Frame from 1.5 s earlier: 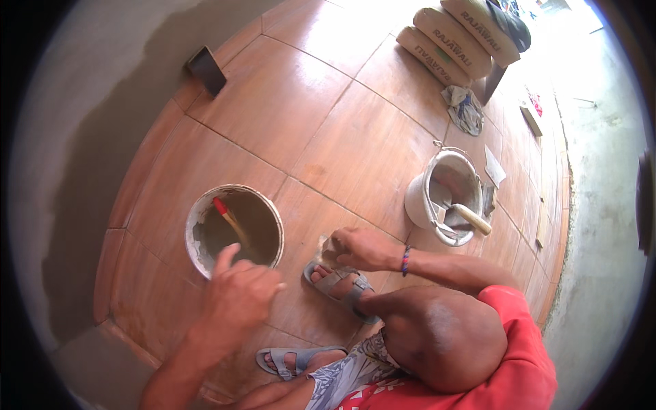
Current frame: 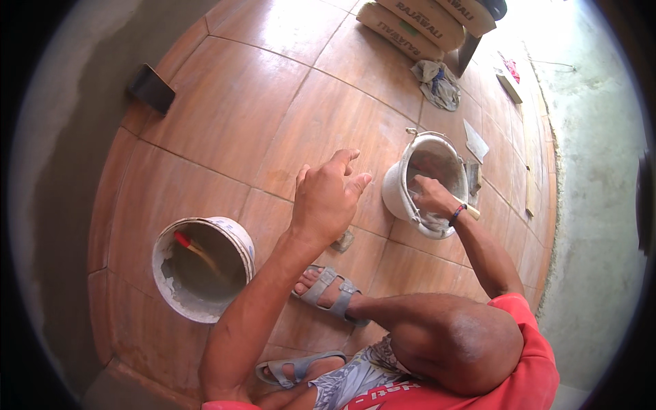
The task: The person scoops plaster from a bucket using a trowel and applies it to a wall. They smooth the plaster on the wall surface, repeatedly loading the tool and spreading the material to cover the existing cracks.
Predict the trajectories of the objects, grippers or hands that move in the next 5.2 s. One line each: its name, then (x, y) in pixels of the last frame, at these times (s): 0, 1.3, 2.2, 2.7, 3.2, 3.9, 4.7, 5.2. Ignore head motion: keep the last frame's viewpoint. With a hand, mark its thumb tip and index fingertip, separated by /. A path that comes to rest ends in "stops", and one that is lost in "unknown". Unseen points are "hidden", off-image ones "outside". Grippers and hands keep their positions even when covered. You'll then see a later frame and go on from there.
rectangular wooden plastering float: (430, 213) (296, 214) (156, 254) (107, 293) (133, 224) (233, 179) (256, 137) (264, 158)
metal trowel with wooden handle: (463, 208) (463, 208) (463, 208) (463, 208) (463, 208) (336, 99) (330, 205) (322, 210)
white plaster bucket with wire handle: (425, 186) (425, 186) (378, 153) (269, 173) (285, 135) stops
left hand: (361, 176)/(350, 154) (256, 245)/(248, 203) (177, 254)/(161, 184) (93, 275)/(88, 243) (118, 263)/(118, 221) (216, 196)/(225, 169) (275, 165)/(261, 144) (253, 185)/(267, 163)
right hand: (415, 194)/(416, 185) (318, 205)/(297, 197) (341, 136)/(330, 132) (245, 158)/(222, 149) (342, 221)/(340, 216) (363, 143)/(357, 128) (368, 239)/(372, 235) (363, 221)/(365, 220)

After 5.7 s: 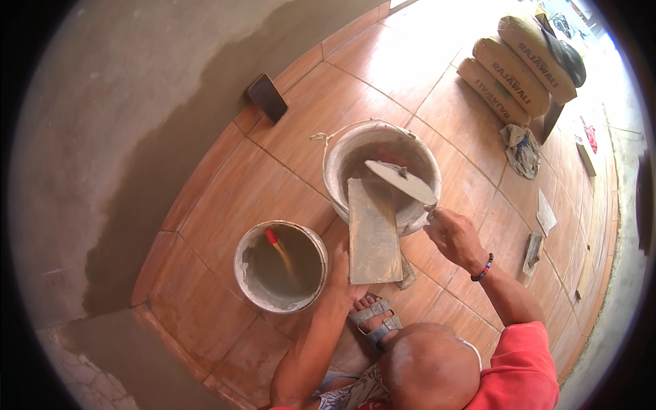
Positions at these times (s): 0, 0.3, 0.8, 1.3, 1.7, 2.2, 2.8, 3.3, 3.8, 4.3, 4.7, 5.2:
rectangular wooden plastering float: (373, 232) (363, 215) (383, 228) (369, 208) (369, 228) (373, 215) (379, 212) (365, 211) (370, 214) (389, 229) (374, 194) (353, 178)
metal trowel with wooden handle: (405, 186) (399, 266) (402, 185) (404, 255) (416, 174) (413, 217) (421, 219) (407, 253) (419, 205) (410, 192) (400, 248) (441, 187)
left hand: (353, 236)/(367, 226) (344, 232)/(361, 223) (364, 229)/(378, 222) (355, 216)/(370, 210) (351, 235)/(365, 226) (359, 216)/(372, 210) (358, 214)/(369, 207) (347, 225)/(363, 214) (346, 220)/(363, 213) (367, 221)/(385, 216) (360, 216)/(372, 203) (355, 195)/(338, 174)
right hand: (430, 230)/(429, 218) (433, 276)/(436, 275) (431, 230)/(428, 217) (435, 271)/(436, 268) (437, 219)/(432, 220) (459, 232)/(450, 254) (448, 254)/(446, 244) (443, 267)/(440, 258) (444, 249)/(440, 235) (440, 232)/(438, 220) (431, 254)/(427, 244) (430, 241)/(432, 226)

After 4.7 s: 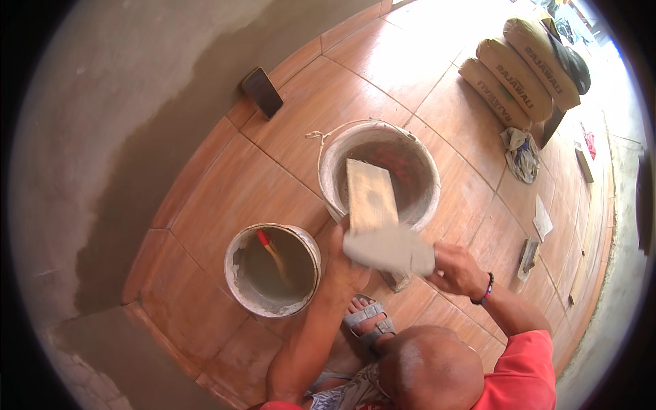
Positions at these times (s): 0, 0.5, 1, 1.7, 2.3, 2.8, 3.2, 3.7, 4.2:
rectangular wooden plastering float: (371, 198) (350, 181) (336, 196) (291, 179) (341, 219) hidden hidden hidden (335, 229)
metal trowel with wooden handle: (396, 252) (438, 192) (417, 189) (399, 178) (434, 171) stops
left hand: (356, 220)/(369, 207) (352, 200)/(334, 176) (341, 216)/(320, 188) (306, 220)/(274, 185) (344, 257)/(279, 241) (225, 379)/(200, 360) (262, 379)/(248, 374) (274, 376)/(265, 370) (275, 372)/(267, 367)
right hand: (428, 259)/(423, 249) (427, 248)/(430, 232) (414, 238)/(412, 226) (423, 197)/(421, 186) unknown

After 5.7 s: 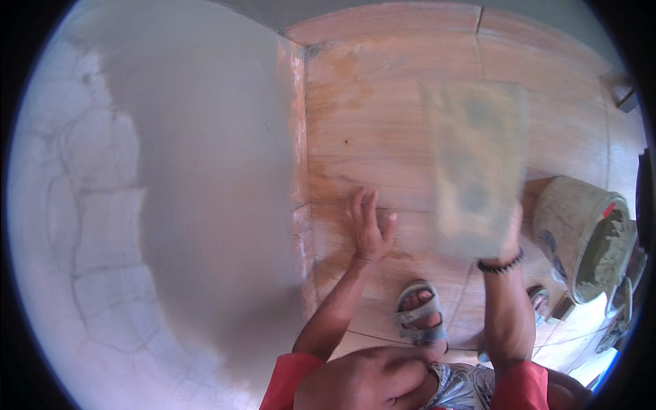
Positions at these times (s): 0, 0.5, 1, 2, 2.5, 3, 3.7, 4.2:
rectangular wooden plastering float: (475, 168) (317, 89) (306, 91) (316, 76) (301, 71) (298, 70) (294, 71) (294, 79)
left hand: (396, 214)/(377, 191) (397, 227)/(379, 208) (401, 229)/(382, 210) (396, 226)/(383, 212) (395, 224)/(384, 211) stops
right hand: (492, 180)/(475, 155) (328, 79)/(322, 71) (315, 81)/(311, 75) (331, 63)/(318, 61) (315, 61)/(304, 54) (312, 63)/(300, 51) (309, 55)/(295, 53) (309, 68)/(297, 68)

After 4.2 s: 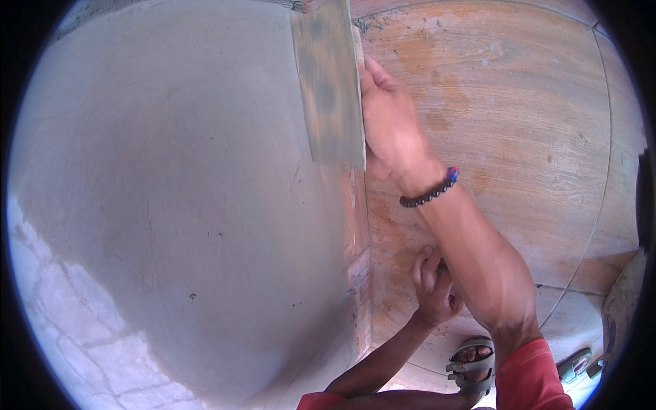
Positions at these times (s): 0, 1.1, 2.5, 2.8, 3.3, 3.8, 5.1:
rectangular wooden plastering float: (329, 86) (334, 71) (357, 97) (330, 103) (337, 162) (356, 104) (336, 84)
right hand: (350, 67)/(331, 65) (350, 35)/(326, 38) (382, 70)/(357, 65) (354, 68)/(331, 63) (359, 151)/(346, 140) (378, 87)/(358, 71) (333, 76)/(359, 42)

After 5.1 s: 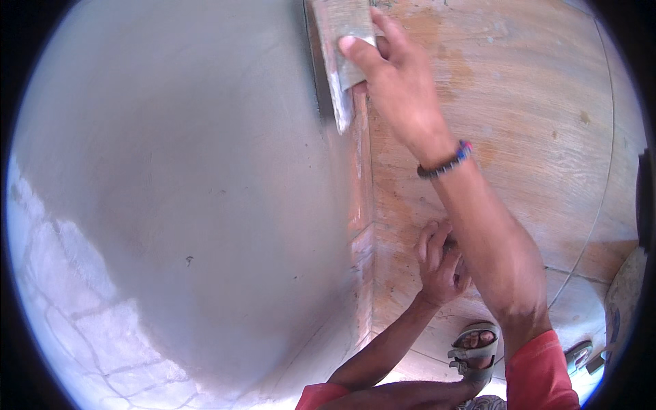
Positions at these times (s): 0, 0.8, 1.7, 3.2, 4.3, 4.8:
rectangular wooden plastering float: (338, 56) (362, 72) (332, 105) (342, 159) (349, 178) (344, 196)
left hand: (475, 261)/(462, 233) (466, 259)/(456, 242) (478, 272)/(460, 242) (438, 324)/(408, 305) stops
right hand: (335, 47)/(361, 19) (387, 53)/(356, 43) (356, 84)/(332, 78) (362, 142)/(342, 125) (370, 166)/(349, 148) (363, 192)/(351, 167)

